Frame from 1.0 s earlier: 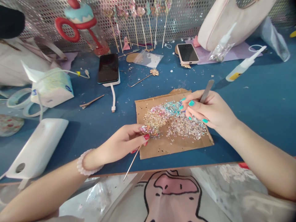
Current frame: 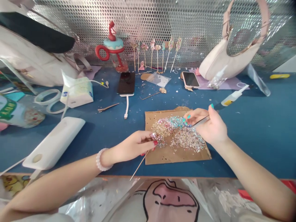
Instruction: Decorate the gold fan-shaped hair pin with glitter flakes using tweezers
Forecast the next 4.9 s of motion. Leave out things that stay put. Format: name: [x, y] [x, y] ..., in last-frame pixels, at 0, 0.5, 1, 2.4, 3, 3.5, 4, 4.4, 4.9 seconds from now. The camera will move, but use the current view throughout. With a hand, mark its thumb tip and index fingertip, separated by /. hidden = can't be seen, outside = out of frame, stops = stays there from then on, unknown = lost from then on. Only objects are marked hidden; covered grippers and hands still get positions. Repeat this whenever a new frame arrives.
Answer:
metal tweezers: [200, 121] [194, 120] [175, 107] [172, 114] [172, 114] [172, 113] [173, 113] [175, 113] [186, 133]
right hand: [210, 104]/[192, 119] [180, 123]/[179, 125] [166, 114]/[167, 114] [165, 118]/[164, 120] [165, 118]/[165, 120] [164, 118]/[165, 121] [165, 117]/[164, 119] [167, 117]/[166, 119] [176, 139]/[176, 140]

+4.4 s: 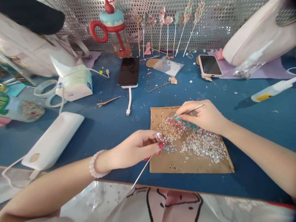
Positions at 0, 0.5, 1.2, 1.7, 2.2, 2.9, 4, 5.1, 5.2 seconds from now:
gold fan-shaped hair pin: [152, 156] [152, 156] [153, 157] [152, 158] [152, 158] [152, 158] [152, 159] [155, 168] [155, 168]
metal tweezers: [190, 111] [204, 140] [204, 123] [196, 118] [197, 119] [197, 119] [199, 120] [206, 157] [205, 157]
left hand: [164, 145]/[162, 152] [165, 146]/[160, 153] [165, 146]/[163, 154] [165, 147]/[161, 154] [165, 147]/[161, 154] [164, 146]/[163, 155] [166, 147]/[162, 156] [165, 159]/[164, 165] [165, 159]/[164, 165]
right hand: [178, 116]/[177, 118] [189, 145]/[189, 147] [189, 125]/[187, 127] [183, 119]/[182, 121] [184, 120]/[184, 123] [185, 120]/[184, 122] [186, 121]/[184, 124] [181, 153]/[179, 156] [181, 154]/[179, 155]

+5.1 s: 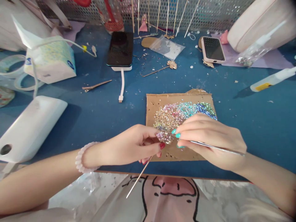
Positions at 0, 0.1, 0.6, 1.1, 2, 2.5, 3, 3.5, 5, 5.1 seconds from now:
metal tweezers: [207, 145] [207, 146] [206, 145] [208, 146] [207, 146] [205, 149] [205, 155] [201, 127] [201, 129] [200, 129]
left hand: [162, 148]/[160, 154] [161, 148]/[160, 155] [160, 148]/[160, 155] [161, 149]/[160, 155] [161, 148]/[160, 155] [161, 148]/[160, 155] [161, 148]/[160, 156] [162, 152]/[161, 156] [162, 151]/[164, 160] [162, 151]/[164, 160]
right hand: [180, 142]/[178, 145] [180, 142]/[178, 144] [179, 141]/[178, 143] [179, 142]/[178, 144] [180, 142]/[178, 144] [178, 142]/[177, 145] [178, 147]/[178, 148] [182, 131]/[181, 133] [181, 134]/[179, 139] [181, 134]/[179, 139]

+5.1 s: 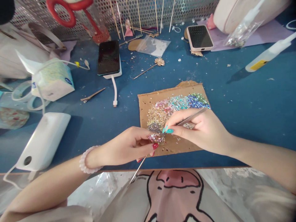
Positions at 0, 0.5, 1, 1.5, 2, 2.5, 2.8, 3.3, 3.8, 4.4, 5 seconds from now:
gold fan-shaped hair pin: [146, 156] [146, 156] [146, 156] [146, 156] [146, 156] [146, 157] [146, 157] [146, 158] [145, 163] stops
metal tweezers: [186, 120] [186, 119] [186, 119] [186, 119] [186, 119] [186, 120] [186, 121] [188, 121] [189, 148] [187, 151] [186, 151]
left hand: [156, 146]/[158, 154] [156, 147]/[154, 155] [156, 147]/[155, 155] [156, 148]/[152, 156] [156, 148]/[154, 156] [157, 148]/[155, 156] [156, 148]/[155, 156] [157, 148]/[153, 156] [156, 155]/[152, 164] [154, 157]/[144, 163] [154, 157]/[143, 162]
right hand: [168, 128]/[167, 133] [168, 127]/[167, 131] [169, 127]/[167, 131] [168, 126]/[167, 131] [168, 128]/[167, 132] [167, 128]/[166, 132] [167, 129]/[165, 132] [170, 128]/[168, 133] [169, 141]/[168, 149] [170, 146]/[169, 154] [169, 147]/[169, 155]

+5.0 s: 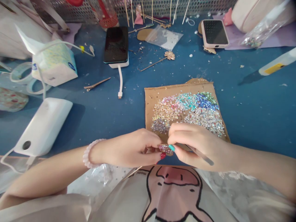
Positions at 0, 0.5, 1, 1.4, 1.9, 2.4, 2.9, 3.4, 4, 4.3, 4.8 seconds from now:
gold fan-shaped hair pin: [150, 160] [150, 160] [150, 160] [150, 159] [149, 158] [147, 154] stops
metal tweezers: [193, 150] [193, 149] [192, 149] [197, 144] [207, 136] [212, 118] [210, 120] [209, 122] [212, 126] stops
left hand: [158, 153]/[148, 157] [159, 154]/[148, 157] [158, 153]/[148, 156] [160, 154]/[155, 163] [161, 152]/[158, 161] [163, 144]/[155, 153] [162, 144]/[155, 153] [162, 145]/[157, 153] [163, 145]/[161, 152] [163, 145]/[157, 154] [163, 143]/[163, 151]
right hand: [175, 144]/[175, 152] [175, 145]/[175, 152] [174, 144]/[176, 152] [178, 139]/[175, 146] [186, 126]/[181, 132] [190, 116]/[188, 114] [189, 118]/[187, 117] [187, 120]/[183, 120] [189, 123]/[191, 126] [188, 123]/[190, 127] [190, 120]/[183, 128]

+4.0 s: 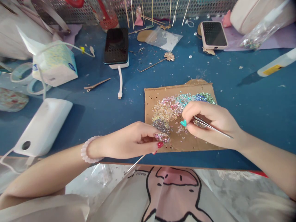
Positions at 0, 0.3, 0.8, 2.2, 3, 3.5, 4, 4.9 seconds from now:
right hand: [188, 124]/[190, 127] [187, 123]/[189, 128] [189, 120]/[182, 128] [188, 119]/[187, 123] [185, 123]/[183, 123] [185, 123]/[183, 124] [186, 124]/[184, 125] [187, 127]/[187, 130]

